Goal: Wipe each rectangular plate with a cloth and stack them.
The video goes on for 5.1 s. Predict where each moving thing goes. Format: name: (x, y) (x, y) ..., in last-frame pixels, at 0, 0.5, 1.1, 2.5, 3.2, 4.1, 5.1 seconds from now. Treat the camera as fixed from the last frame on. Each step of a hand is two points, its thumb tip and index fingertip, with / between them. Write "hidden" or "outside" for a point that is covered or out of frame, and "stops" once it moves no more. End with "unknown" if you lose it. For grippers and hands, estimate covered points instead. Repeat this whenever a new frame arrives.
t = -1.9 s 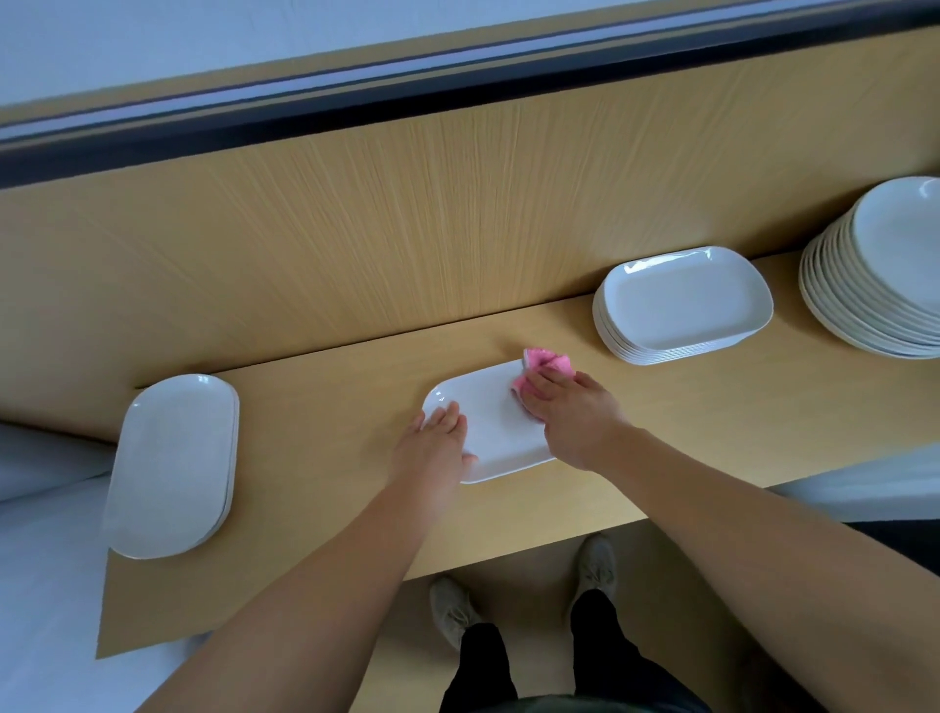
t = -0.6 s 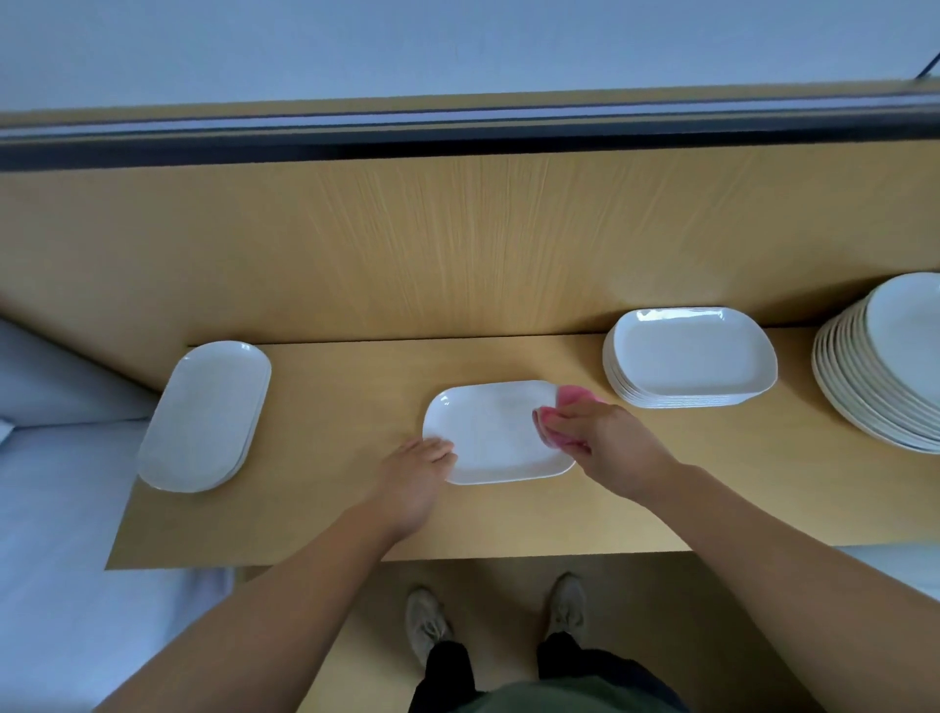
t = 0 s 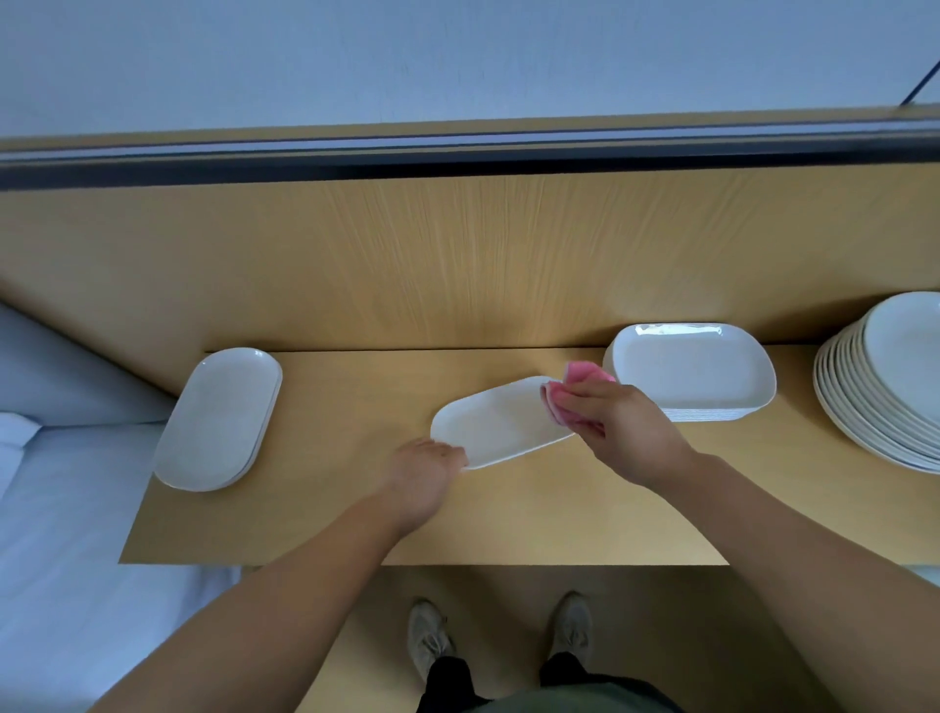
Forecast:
pink cloth: (576, 388) (560, 344) (493, 351) (516, 377) (478, 421) (560, 401) (507, 409)
white rectangular plate: (504, 422) (502, 413) (486, 399) (497, 406) (505, 410) (500, 409) (499, 419)
left hand: (443, 465)/(453, 466) (450, 401)/(460, 407) (451, 403)/(459, 391) (450, 397)/(453, 402) (453, 400)/(453, 413) (449, 397)/(448, 405) (445, 408)/(446, 412)
right hand: (562, 405)/(560, 415) (551, 368)/(536, 349) (491, 381)/(473, 358) (511, 423)/(492, 369) (476, 460)/(467, 426) (580, 447)/(552, 428) (549, 456)/(508, 431)

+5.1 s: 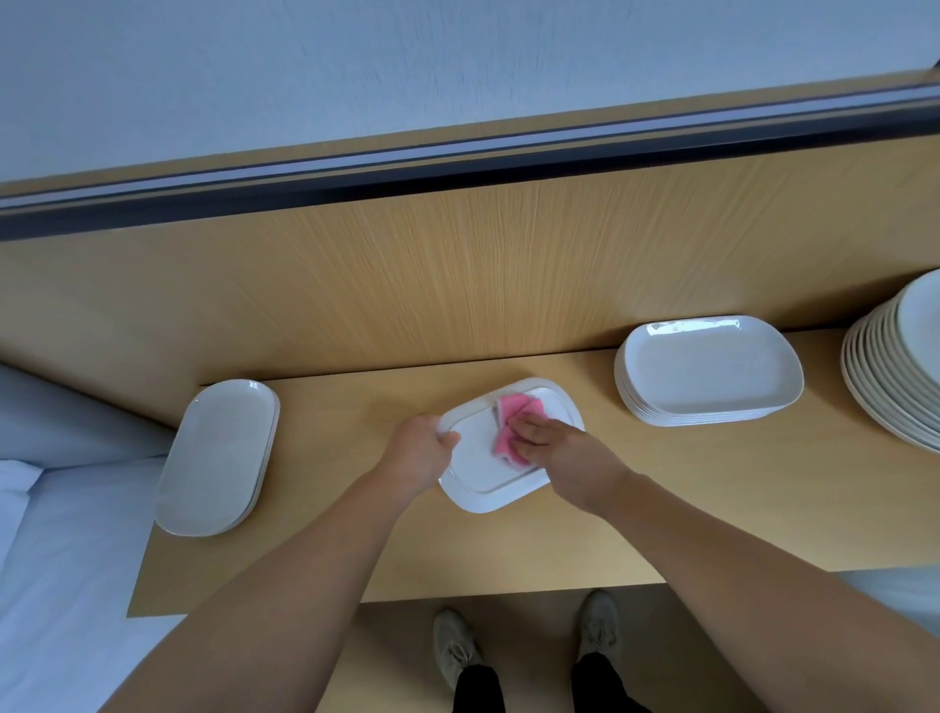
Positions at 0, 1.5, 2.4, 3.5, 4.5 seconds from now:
pink cloth: (517, 425) (349, 369) (334, 389) (785, 358) (812, 344)
white rectangular plate: (510, 444) (240, 449) (241, 447) (219, 453) (219, 453)
left hand: (452, 430)/(453, 433) (193, 511)/(206, 496) (220, 511)/(235, 504) (623, 367)/(604, 380) (617, 361)/(612, 353)
right hand: (565, 471)/(520, 448) (385, 406)/(344, 387) (361, 422)/(325, 405) (788, 406)/(770, 371) (822, 390)/(803, 354)

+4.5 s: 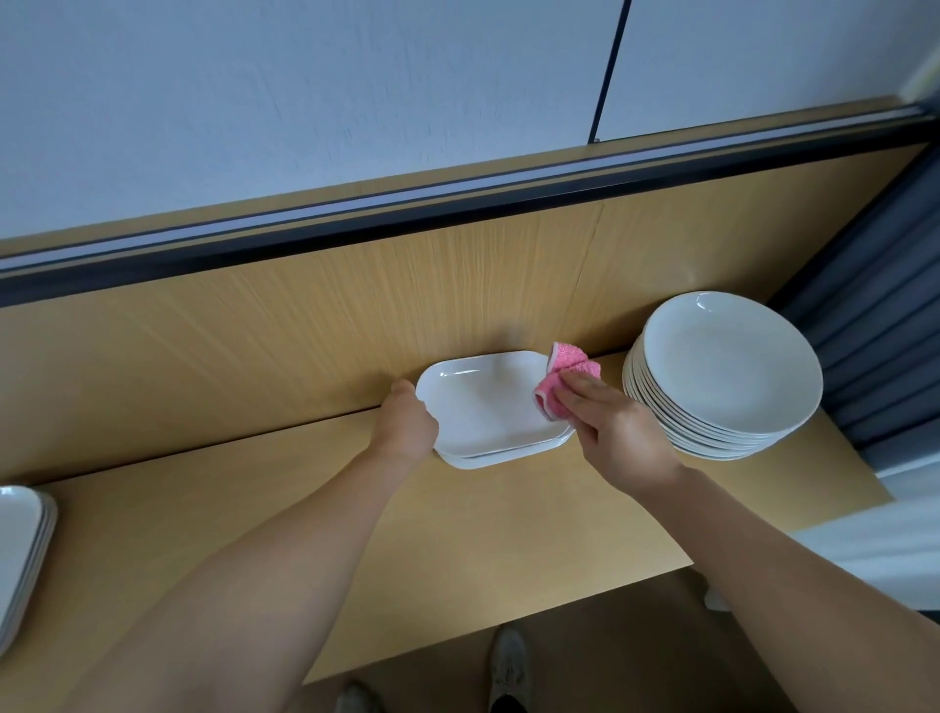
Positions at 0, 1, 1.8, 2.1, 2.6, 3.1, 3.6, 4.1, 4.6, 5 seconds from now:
pink cloth: (564, 379) (325, 468) (324, 489) (317, 487) (261, 520) (255, 528) (265, 518) (282, 542) (303, 524) (328, 510)
white rectangular plate: (492, 403) (292, 516) (314, 524) (316, 518) (313, 517) (308, 512) (312, 510) stops
left hand: (416, 413)/(415, 404) (193, 535)/(204, 533) (214, 536)/(244, 528) (214, 537)/(244, 530) (211, 538)/(221, 550) (214, 537)/(234, 536) (208, 541)/(237, 537) (210, 535)/(236, 522) (240, 539)/(252, 517) (251, 542)/(262, 504)
right hand: (579, 419)/(555, 390) (342, 502)/(310, 488) (343, 522)/(319, 473) (329, 523)/(312, 473) (275, 553)/(245, 519) (298, 566)/(258, 548) (287, 549)/(264, 499) (315, 561)/(270, 569) (279, 559)/(301, 572) (341, 560)/(325, 568)

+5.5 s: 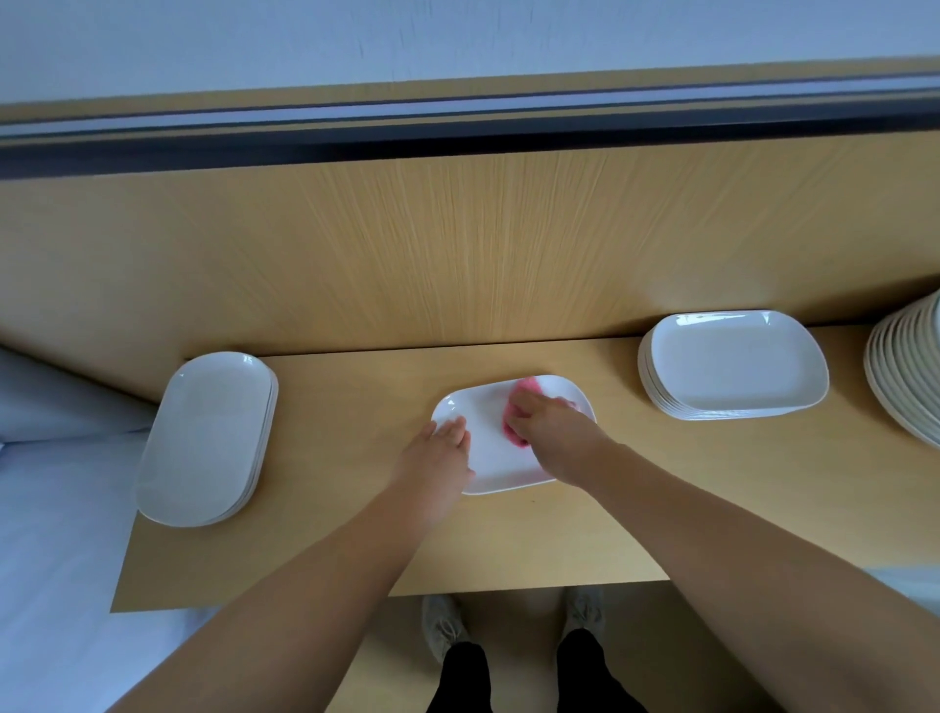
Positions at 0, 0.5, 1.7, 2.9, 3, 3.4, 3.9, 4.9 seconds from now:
pink cloth: (521, 410) (559, 411) (590, 459) (557, 388) (549, 390) (487, 381) (525, 362) (565, 421)
white rectangular plate: (514, 434) (507, 433) (514, 431) (517, 416) (517, 416) (516, 414) (513, 411) (507, 424)
left hand: (473, 454)/(467, 412) (496, 481)/(467, 415) (458, 475)/(478, 444) (463, 400)/(479, 408) (473, 416)/(479, 417) (461, 413)/(463, 412) (454, 403)/(443, 384) (449, 421)/(450, 420)
right hand: (558, 448)/(532, 447) (568, 435)/(548, 439) (623, 467)/(594, 480) (585, 407)/(561, 416) (577, 411)/(552, 414) (523, 399)/(487, 399) (555, 385)/(520, 364) (579, 476)/(558, 420)

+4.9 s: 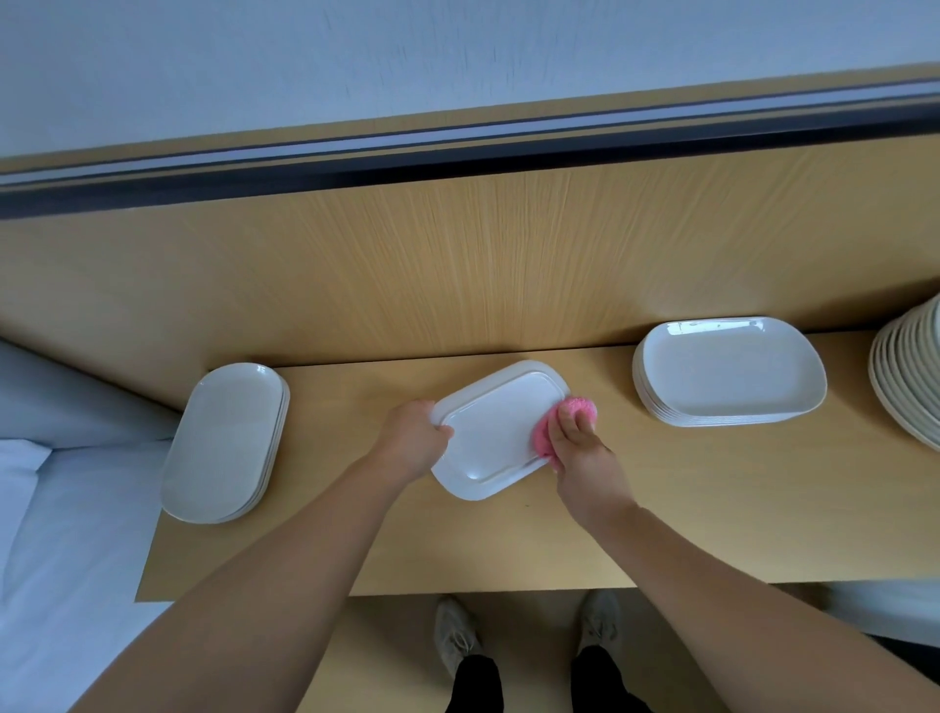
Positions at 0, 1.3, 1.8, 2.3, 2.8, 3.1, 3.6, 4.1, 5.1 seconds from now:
pink cloth: (561, 428) (501, 442) (500, 429) (546, 402) (502, 352) (430, 364) (353, 393) (335, 411) (589, 370)
white rectangular plate: (501, 429) (510, 425) (509, 427) (504, 429) (430, 394) (325, 390) (240, 447) (257, 431) (224, 430)
left hand: (444, 426)/(447, 425) (452, 429)/(452, 437) (450, 430)/(455, 434) (454, 437)/(453, 443) (401, 439)/(414, 427) (290, 488)/(303, 468) (179, 530)/(194, 480) (203, 532)/(233, 484) (456, 411)/(456, 403)
right hand: (575, 482)/(554, 426) (535, 484)/(491, 460) (545, 479)/(495, 452) (576, 434)/(525, 408) (533, 387)/(487, 359) (472, 396)/(415, 377) (395, 421)/(335, 404) (371, 439)/(318, 418) (608, 408)/(573, 380)

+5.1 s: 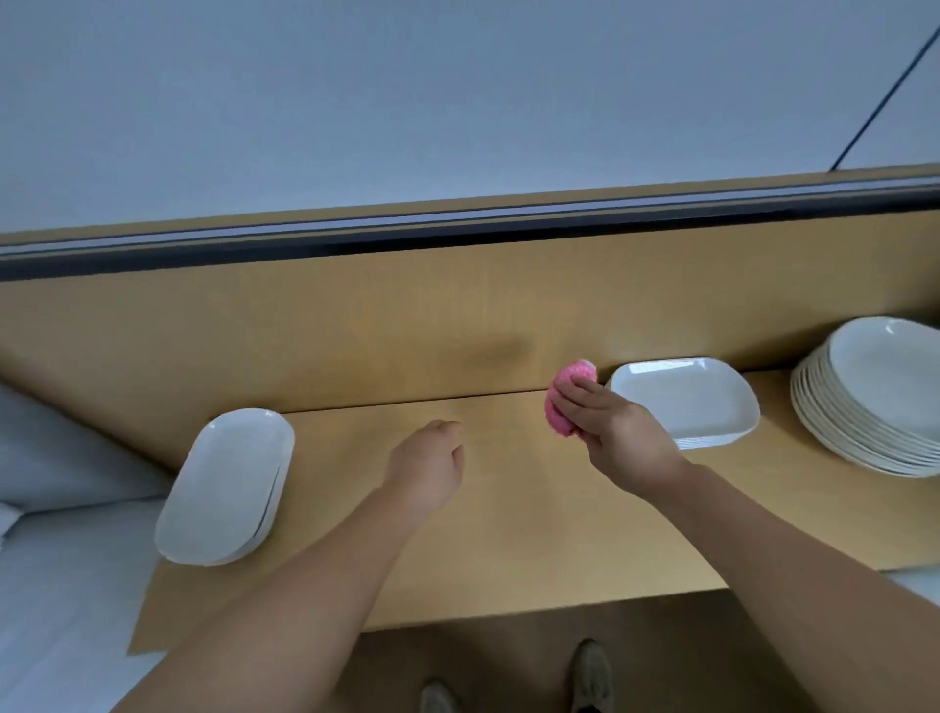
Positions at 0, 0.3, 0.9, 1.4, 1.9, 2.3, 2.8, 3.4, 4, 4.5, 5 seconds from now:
pink cloth: (570, 397) (715, 402) (757, 391) (762, 387) (734, 378) (617, 393) (538, 444) (522, 456) (468, 465) (465, 467) (473, 499)
white rectangular plate: (684, 398) (684, 398) (673, 404) (671, 401) (642, 404) (536, 444) (496, 478) (509, 478) stops
left hand: (457, 440)/(456, 434) (568, 410)/(568, 406) (615, 394)/(604, 393) (611, 397)/(604, 388) (567, 393)/(565, 386) (455, 440)/(458, 432) (423, 474)/(426, 463) (429, 479)/(450, 477) (429, 481)/(443, 486) (432, 479)/(451, 472) (429, 475)/(443, 471)
right hand: (588, 428)/(557, 405) (729, 442)/(700, 408) (780, 432)/(748, 394) (786, 430)/(753, 392) (752, 415)/(722, 378) (635, 422)/(605, 394) (569, 481)/(532, 461) (519, 484)/(498, 445) (475, 486)/(450, 459) (471, 505)/(447, 468) (496, 512)/(479, 520)

